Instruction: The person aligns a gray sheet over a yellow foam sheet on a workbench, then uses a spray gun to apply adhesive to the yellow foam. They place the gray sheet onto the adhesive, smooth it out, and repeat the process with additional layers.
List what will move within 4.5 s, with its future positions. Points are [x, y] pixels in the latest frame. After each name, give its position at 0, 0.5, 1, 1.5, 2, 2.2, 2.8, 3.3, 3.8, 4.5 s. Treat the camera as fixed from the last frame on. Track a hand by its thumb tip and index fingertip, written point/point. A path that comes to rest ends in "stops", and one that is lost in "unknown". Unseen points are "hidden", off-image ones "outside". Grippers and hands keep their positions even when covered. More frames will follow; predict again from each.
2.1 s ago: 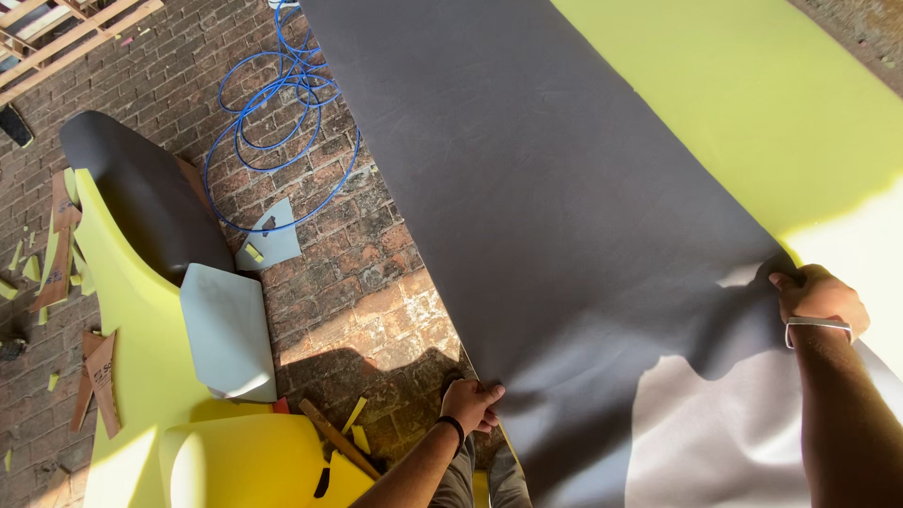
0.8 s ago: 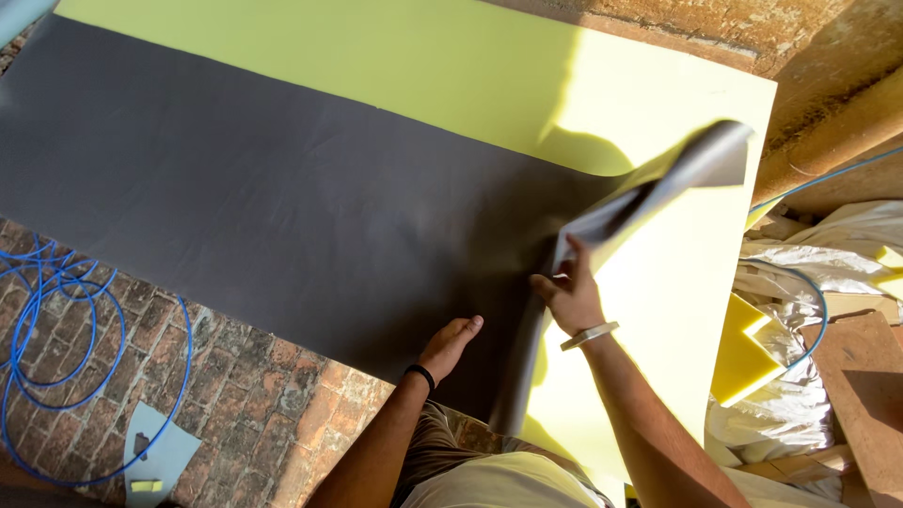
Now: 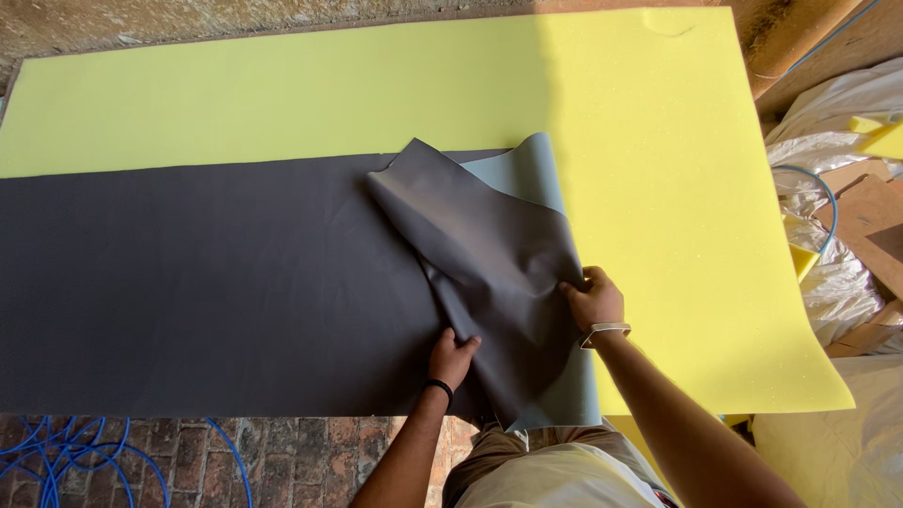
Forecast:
gray vinyl sheet: [282, 282] [370, 269] [459, 268] [497, 241] [471, 245] [462, 238] [485, 206] [485, 206] [488, 197] [459, 207]
left hand: [477, 337]/[468, 335] [563, 380]/[558, 329] [600, 368]/[592, 316] [623, 355]/[620, 306] [645, 335]/[653, 294] [580, 258]/[562, 221] [636, 219]/[624, 180] [631, 198]/[611, 163] [632, 192]/[613, 154] [614, 210]/[615, 175]
right hand: [562, 285]/[582, 273] [759, 233]/[771, 230] [862, 349]/[851, 354] [851, 373]/[891, 370] [820, 375]/[846, 371] [812, 383]/[834, 387] [615, 271]/[628, 231] [702, 154]/[697, 123] [723, 116]/[722, 106] [649, 255]/[702, 233]

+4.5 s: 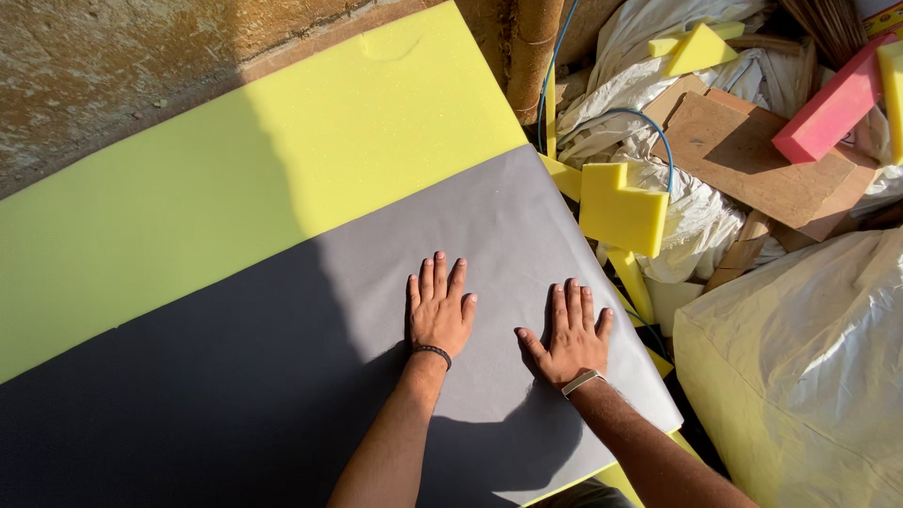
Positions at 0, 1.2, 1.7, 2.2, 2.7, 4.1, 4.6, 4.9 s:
gray vinyl sheet: [310, 374] [224, 444] [282, 411] [253, 344] stops
left hand: [473, 295]/[460, 258] [362, 431]/[348, 395] [414, 388]/[379, 349] [461, 390]/[438, 355] [472, 355]/[433, 333] outside outside outside
right hand: [522, 329]/[562, 283] [709, 366]/[727, 354] [677, 345]/[698, 328] [498, 441]/[483, 397] [540, 180]/[559, 141] [180, 457]/[155, 412] outside outside/[94, 495]

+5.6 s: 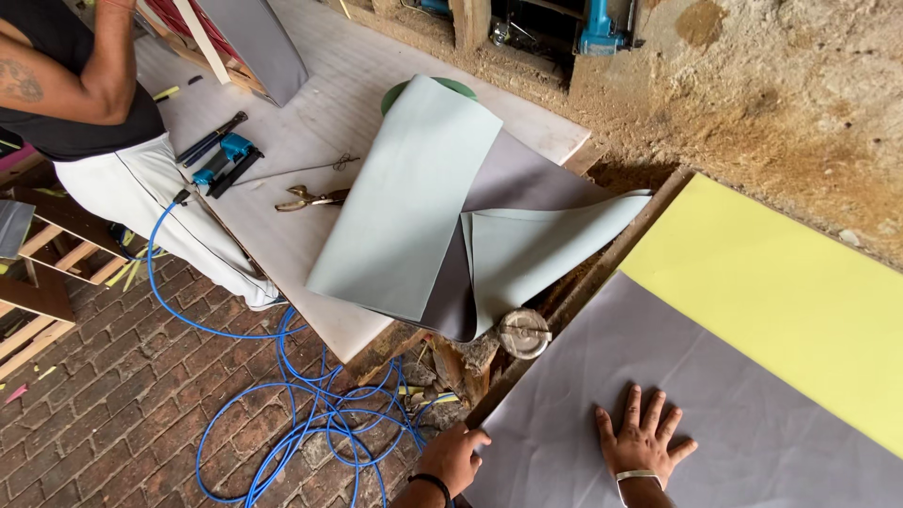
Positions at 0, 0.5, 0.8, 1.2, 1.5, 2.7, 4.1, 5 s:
gray vinyl sheet: [691, 416] [677, 417] [689, 451] [685, 500] [680, 497] [691, 477] stops
wooden-handled knife: hidden hidden hidden hidden hidden hidden outside [404, 44]
left hand: [481, 460]/[486, 442] [476, 461]/[492, 448] [487, 468]/[504, 456] [485, 467]/[498, 459] [474, 466]/[486, 473] [403, 200]/[408, 195] unknown
right hand: [600, 411]/[639, 387] [604, 413]/[642, 392] [581, 419]/[622, 401] [512, 449]/[559, 434] [507, 463]/[556, 436] unknown

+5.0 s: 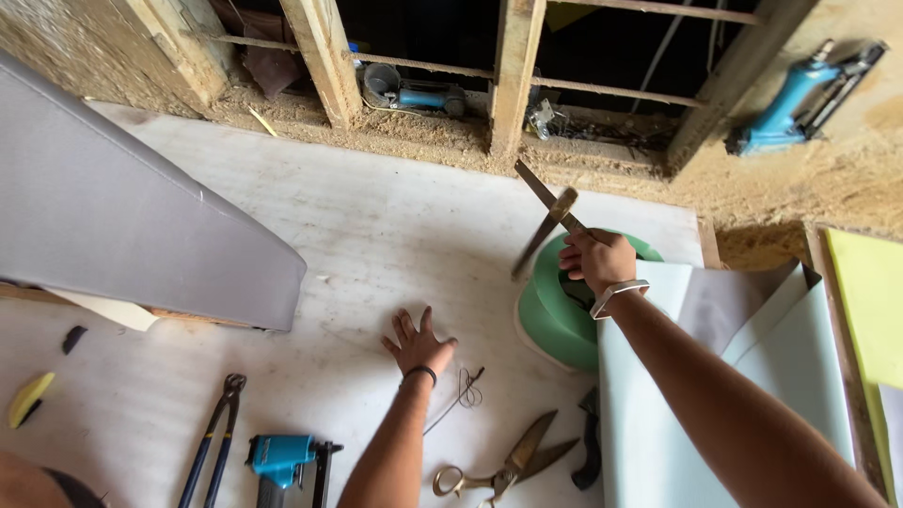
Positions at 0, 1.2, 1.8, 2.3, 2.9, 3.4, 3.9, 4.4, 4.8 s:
long flat metal blade: [553, 202] outside outside outside [846, 388] [852, 389] [872, 397] outside outside
wooden-handled knife: [545, 231] [654, 429] hidden hidden hidden hidden hidden hidden hidden
left hand: [454, 343]/[425, 313] outside outside [859, 433]/[821, 386] [831, 418]/[788, 375] [833, 420]/[793, 376] [826, 418]/[791, 374] [812, 408]/[784, 367] [812, 402]/[781, 363]
right hand: [586, 231]/[571, 243] outside outside outside outside outside/[894, 397] outside outside outside

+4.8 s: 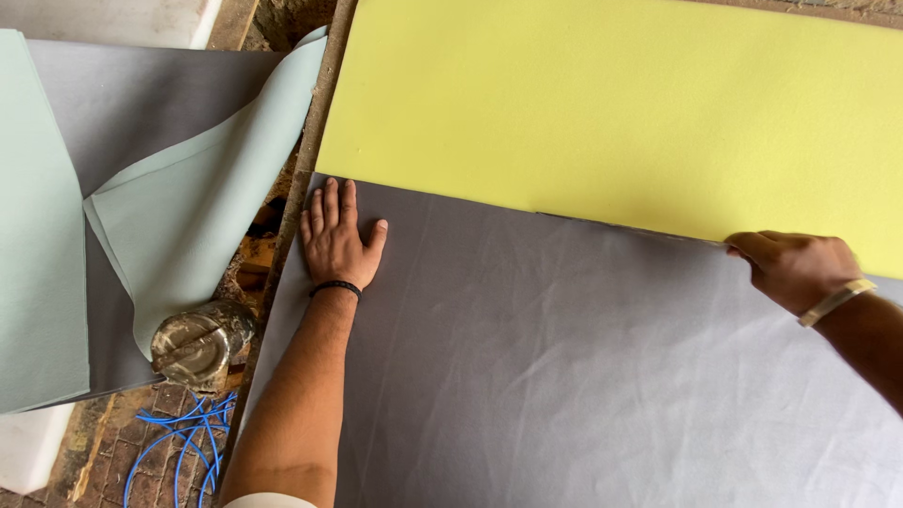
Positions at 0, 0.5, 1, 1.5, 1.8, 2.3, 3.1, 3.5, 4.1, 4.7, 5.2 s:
yellow foam sheet: [621, 120] [621, 120] [621, 120] [621, 120] [621, 120] [621, 120] [621, 120] [621, 120] [621, 120] [621, 120] outside
long flat metal blade: [638, 230] [695, 239] [720, 248] [811, 275] outside outside outside outside outside outside outside
left hand: [379, 221]/[341, 180] [710, 311]/[639, 258] [655, 286]/[591, 248] [664, 280]/[609, 246] [898, 375]/[824, 318] [819, 313]/[749, 274] outside outside outside outside outside
right hand: [719, 237]/[707, 236] [802, 251]/[780, 241] [843, 268]/[817, 263] outside outside outside outside outside outside outside outside

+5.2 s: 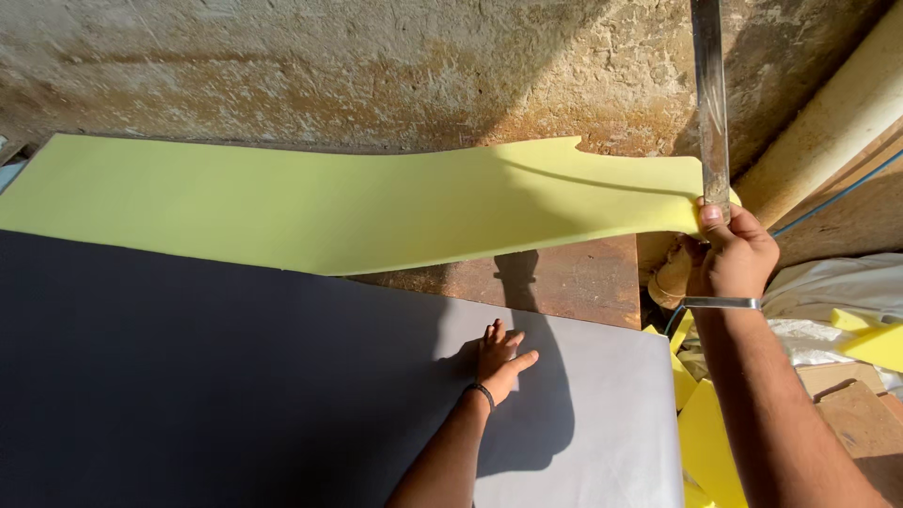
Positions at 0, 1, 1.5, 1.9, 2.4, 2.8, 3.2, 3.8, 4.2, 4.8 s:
yellow foam sheet: [367, 205] [329, 205] [328, 228] [351, 215] [433, 365] outside outside hidden hidden hidden
long flat metal blade: [711, 99] [459, 231] [379, 246] [438, 239] outside outside outside [423, 459] [292, 331] [202, 294]
left hand: [529, 344]/[506, 318] [397, 322]/[418, 312] [353, 359]/[366, 348] [257, 269]/[309, 275] [348, 267]/[355, 279] [451, 398]/[467, 399] outside [269, 393]/[275, 381] [182, 396]/[174, 364] [107, 343]/[92, 326]
right hand: [712, 204]/[708, 203] [452, 314]/[448, 307] [378, 308]/[379, 309] [408, 308]/[412, 303] outside outside outside [376, 505]/[377, 504] [280, 374]/[282, 375] [185, 337]/[198, 338]

